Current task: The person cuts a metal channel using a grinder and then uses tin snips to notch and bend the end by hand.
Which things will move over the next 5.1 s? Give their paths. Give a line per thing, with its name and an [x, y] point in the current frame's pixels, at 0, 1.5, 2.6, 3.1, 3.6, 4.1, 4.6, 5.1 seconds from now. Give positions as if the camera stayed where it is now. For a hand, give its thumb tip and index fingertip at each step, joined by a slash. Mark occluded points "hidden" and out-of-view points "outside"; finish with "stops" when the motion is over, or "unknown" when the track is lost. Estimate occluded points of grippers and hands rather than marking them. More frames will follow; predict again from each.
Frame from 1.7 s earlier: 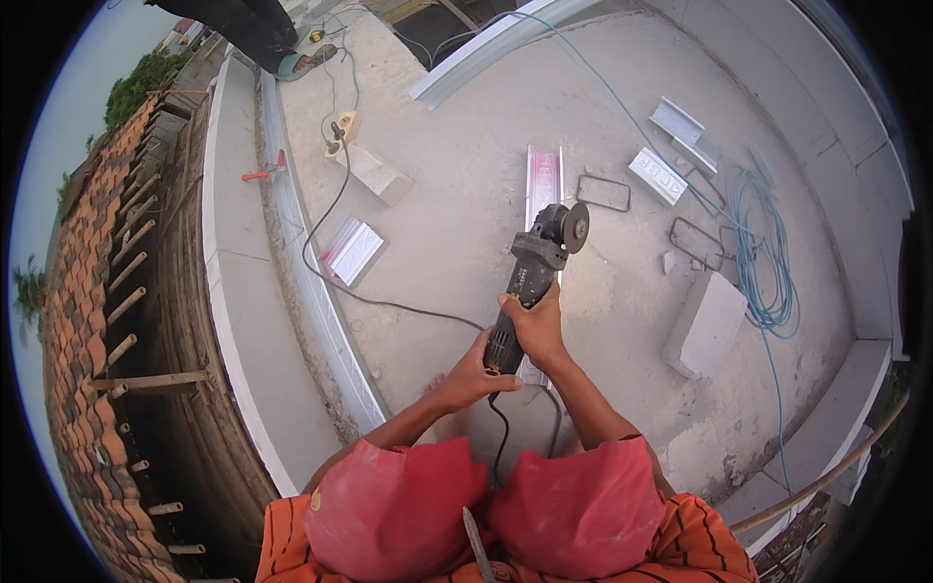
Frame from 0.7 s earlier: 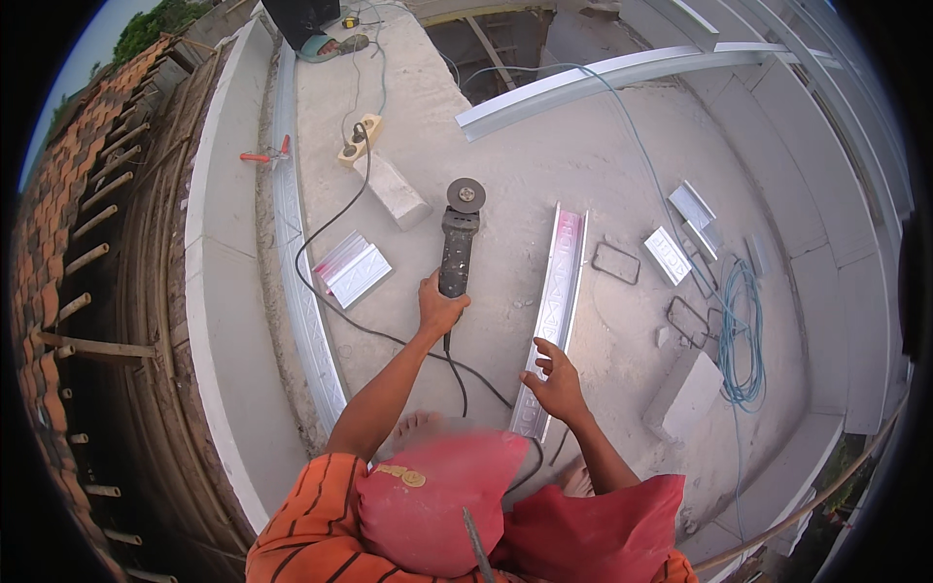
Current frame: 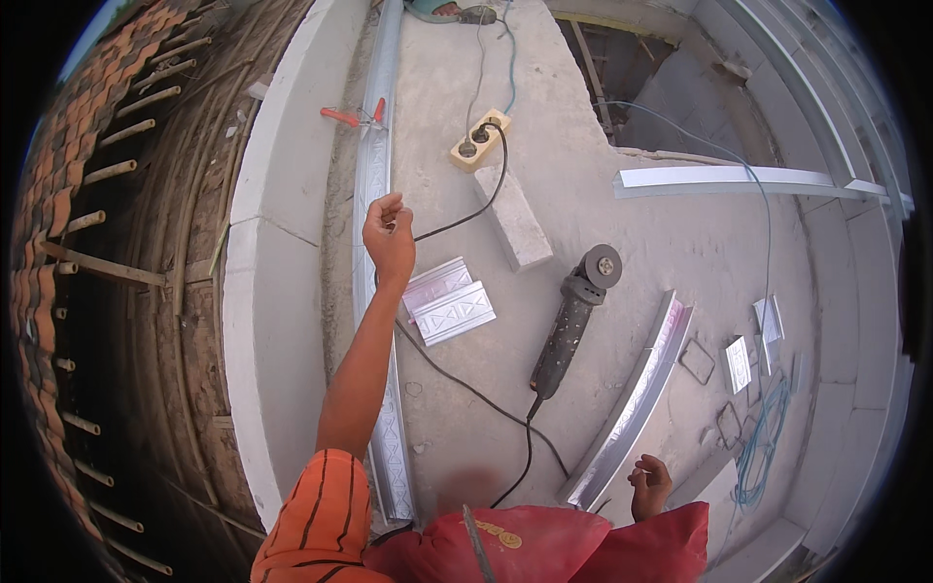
red-handled tin snips: [362, 121] [641, 522] [658, 531] [627, 542] [680, 495] [671, 501] [737, 490] [738, 485]
metal channel with pink-stained end: [637, 404] [637, 404] [634, 416] [596, 370] [707, 437] [696, 464] [762, 497] [758, 483]
left hand: [409, 214]/[403, 197] [647, 489]/[650, 485] [623, 440]/[628, 418] [614, 362]/[622, 342] [687, 485]/[694, 459] [794, 434]/[790, 387] [801, 505]/[823, 458] [790, 494]/[812, 447]
right hand: [635, 473]/[642, 459] [582, 535]/[656, 487] [638, 533]/[657, 509] [606, 547]/[610, 532] [656, 491]/[672, 484] [647, 499]/[665, 488] [709, 493]/[738, 491] [707, 488]/[732, 486]

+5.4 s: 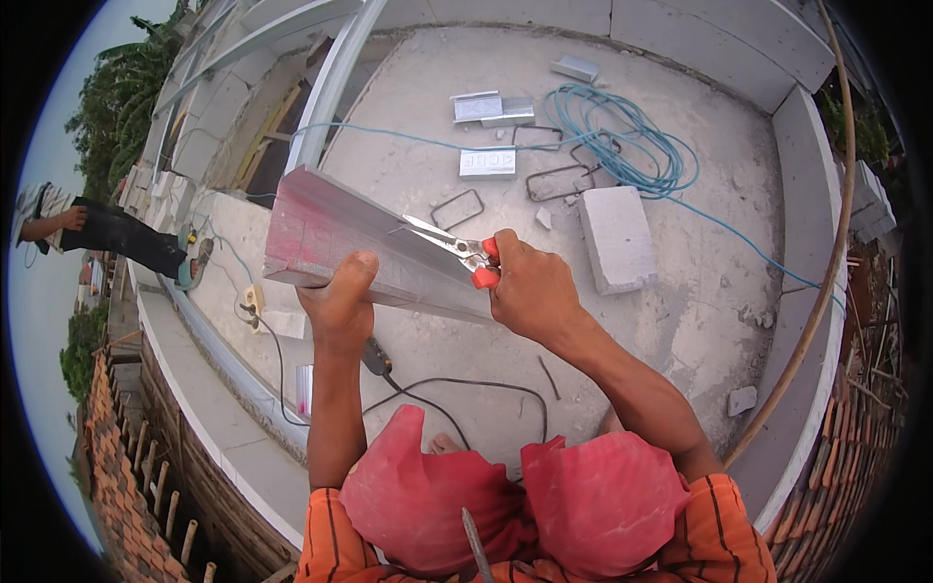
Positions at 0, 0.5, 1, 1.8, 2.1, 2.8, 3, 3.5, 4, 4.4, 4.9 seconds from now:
red-handled tin snips: [468, 251] [474, 230] [475, 239] [496, 248] [489, 224] [477, 221] [491, 233] [485, 212] [488, 225] [491, 215] [481, 211]
metal channel with pink-stained end: [382, 251] [386, 238] [390, 244] [378, 257] [387, 233] [395, 238] [384, 239] [395, 232] stops
left hand: [364, 254]/[331, 197] [360, 213]/[335, 175] [375, 218]/[344, 189] [362, 270]/[349, 184] [368, 217]/[350, 171] [389, 210]/[364, 183] [380, 248]/[361, 183] [386, 208]/[369, 181] [383, 236]/[364, 181] [364, 218]/[356, 163] [382, 210]/[365, 176]
right hand: [493, 280]/[499, 254] [495, 258]/[498, 226] [499, 263]/[503, 231] [526, 271]/[523, 251] [517, 253]/[514, 217] [512, 250]/[510, 217] [532, 269]/[524, 237] [527, 247]/[518, 199] [526, 263]/[518, 232] [536, 246]/[519, 205] [528, 240]/[520, 200]

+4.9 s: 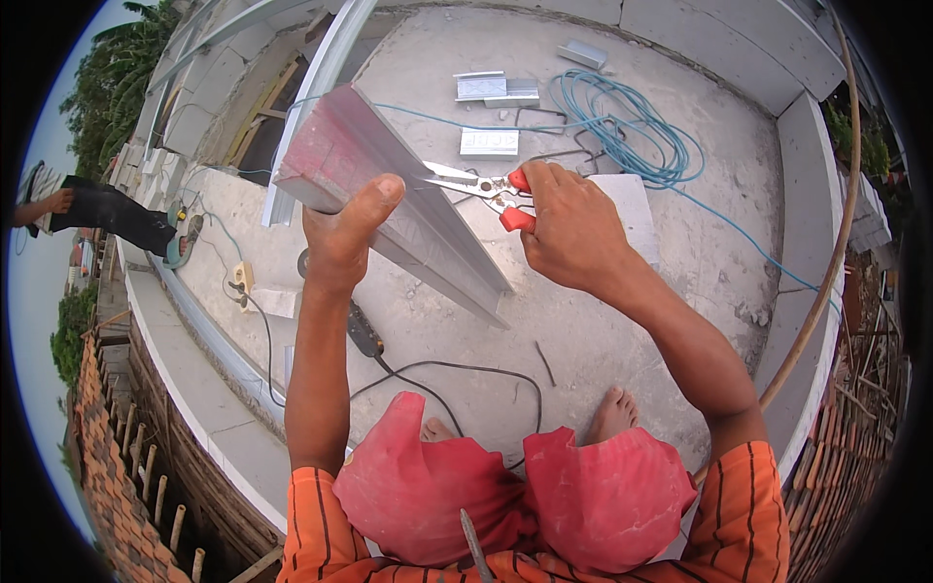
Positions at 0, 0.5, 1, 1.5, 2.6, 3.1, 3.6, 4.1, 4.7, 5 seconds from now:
red-handled tin snips: [490, 188] [497, 220] [493, 180] [489, 178] [498, 199] [535, 221] [580, 202] [582, 248] [531, 237] [505, 252]
metal channel with pink-stained end: [394, 201] [385, 214] [402, 207] [404, 208] [391, 206] [418, 251] [510, 263] [515, 275] [326, 209] [285, 200]
left hand: [390, 178]/[372, 143] [363, 236]/[371, 129] [402, 179]/[384, 142] [406, 174]/[388, 141] [355, 196]/[350, 132] [459, 310]/[321, 211] [425, 255]/[414, 226] [472, 249]/[522, 265] [367, 202]/[363, 176] [391, 208]/[343, 183]
right hand: [537, 221]/[530, 179] [537, 262]/[518, 226] [536, 218]/[531, 175] [538, 218]/[534, 172] [543, 240]/[522, 193] [510, 212]/[499, 224] [544, 232]/[548, 226] [544, 286]/[551, 265] [548, 262]/[555, 220] [535, 281]/[536, 241]

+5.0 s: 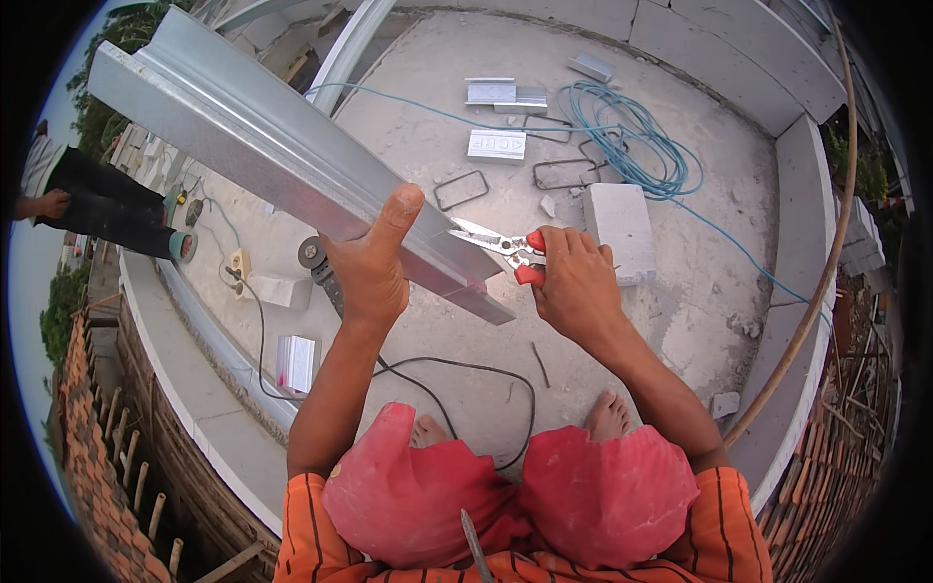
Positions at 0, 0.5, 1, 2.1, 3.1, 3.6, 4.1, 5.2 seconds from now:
red-handled tin snips: [510, 248] [512, 255] [505, 234] [496, 245] [521, 324] [517, 250] [500, 260] [512, 282]
metal channel with pink-stained end: [306, 175] [328, 150] [296, 160] [299, 180] [352, 181] [333, 173] stops
left hand: [411, 190]/[363, 165] [420, 226]/[400, 187] [414, 191]/[364, 169] [405, 198]/[354, 173] [386, 288]/[426, 193] [378, 187]/[374, 172] [389, 197]/[374, 176] [372, 235]/[386, 167]
right hand: [538, 278]/[541, 239] [543, 279]/[541, 251] [523, 250]/[536, 229] [516, 271]/[524, 248] [554, 318]/[538, 299] [538, 275]/[540, 242] [527, 288]/[530, 254] [533, 304]/[534, 279]

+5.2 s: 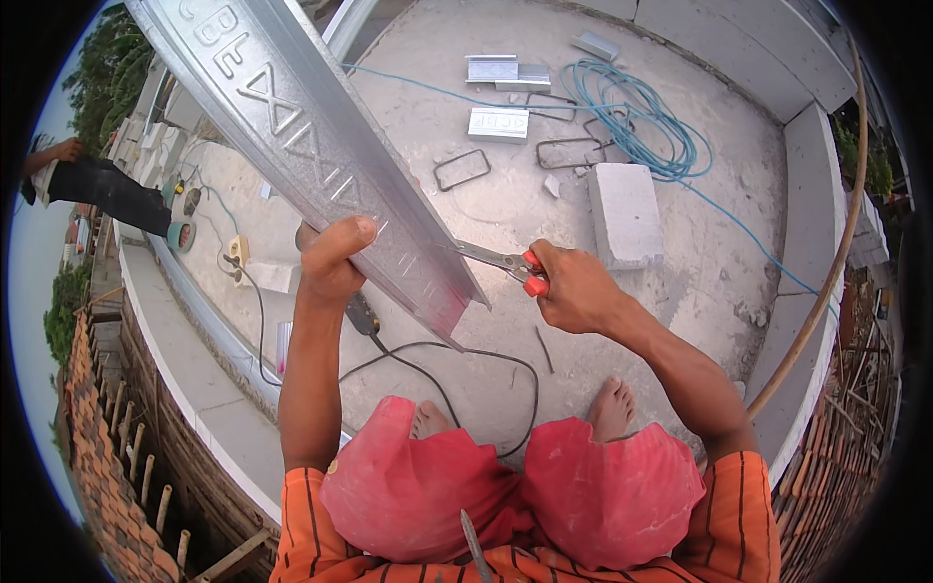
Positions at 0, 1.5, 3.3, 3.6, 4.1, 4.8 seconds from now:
red-handled tin snips: [515, 265] [502, 241] [499, 264] [499, 284] [497, 259] [529, 278]
metal channel with pink-stained end: [321, 153] [342, 143] [374, 140] [369, 150] [370, 143] [340, 149]
left hand: [363, 218]/[378, 146] [401, 180]/[389, 149] [421, 209]/[416, 168] [393, 219]/[415, 164] [421, 199]/[416, 172] [380, 194]/[386, 158]
right hand: [536, 288]/[537, 262] [523, 272]/[529, 243] [525, 304]/[518, 279] [524, 337]/[515, 313] [512, 290]/[520, 263] [539, 313]/[544, 270]

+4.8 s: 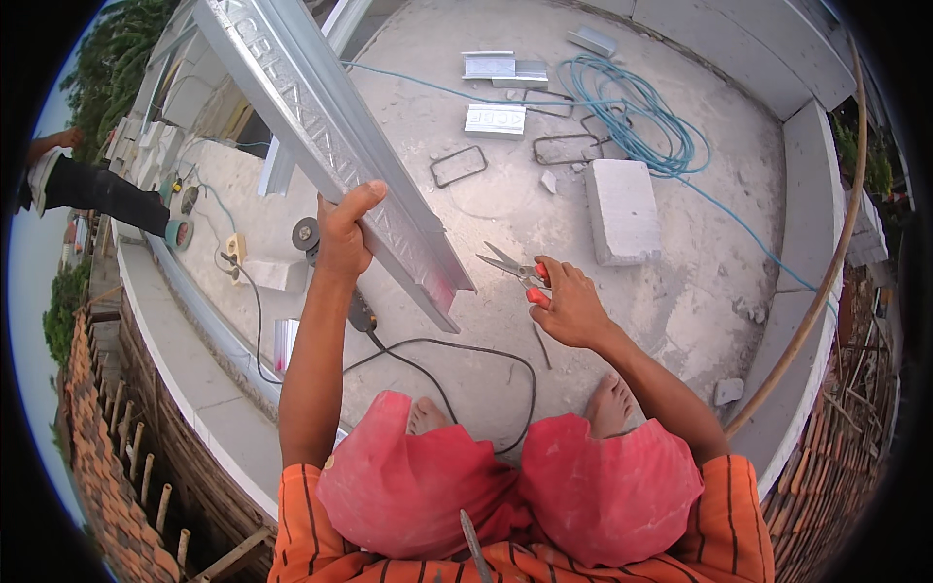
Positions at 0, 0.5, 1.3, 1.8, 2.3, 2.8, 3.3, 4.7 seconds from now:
red-handled tin snips: [526, 274] [599, 304] [593, 297] stops
metal channel with pink-stained end: [335, 146] [338, 193] [371, 238] [395, 250] [394, 235] [397, 288] [381, 268] [387, 277]
left hand: [375, 190]/[382, 155] [306, 174]/[316, 145] [342, 248]/[305, 206] [287, 319]/[268, 253] [286, 331]/[283, 274] [322, 335]/[313, 302] [304, 290]/[297, 275] [340, 312]/[290, 265]
right hand: [536, 309]/[541, 266] [580, 308]/[593, 266] [423, 279]/[399, 191] [379, 280]/[332, 228] [367, 283]/[319, 245] [389, 323]/[349, 278] [501, 260]/[491, 225] [408, 328]/[382, 229]

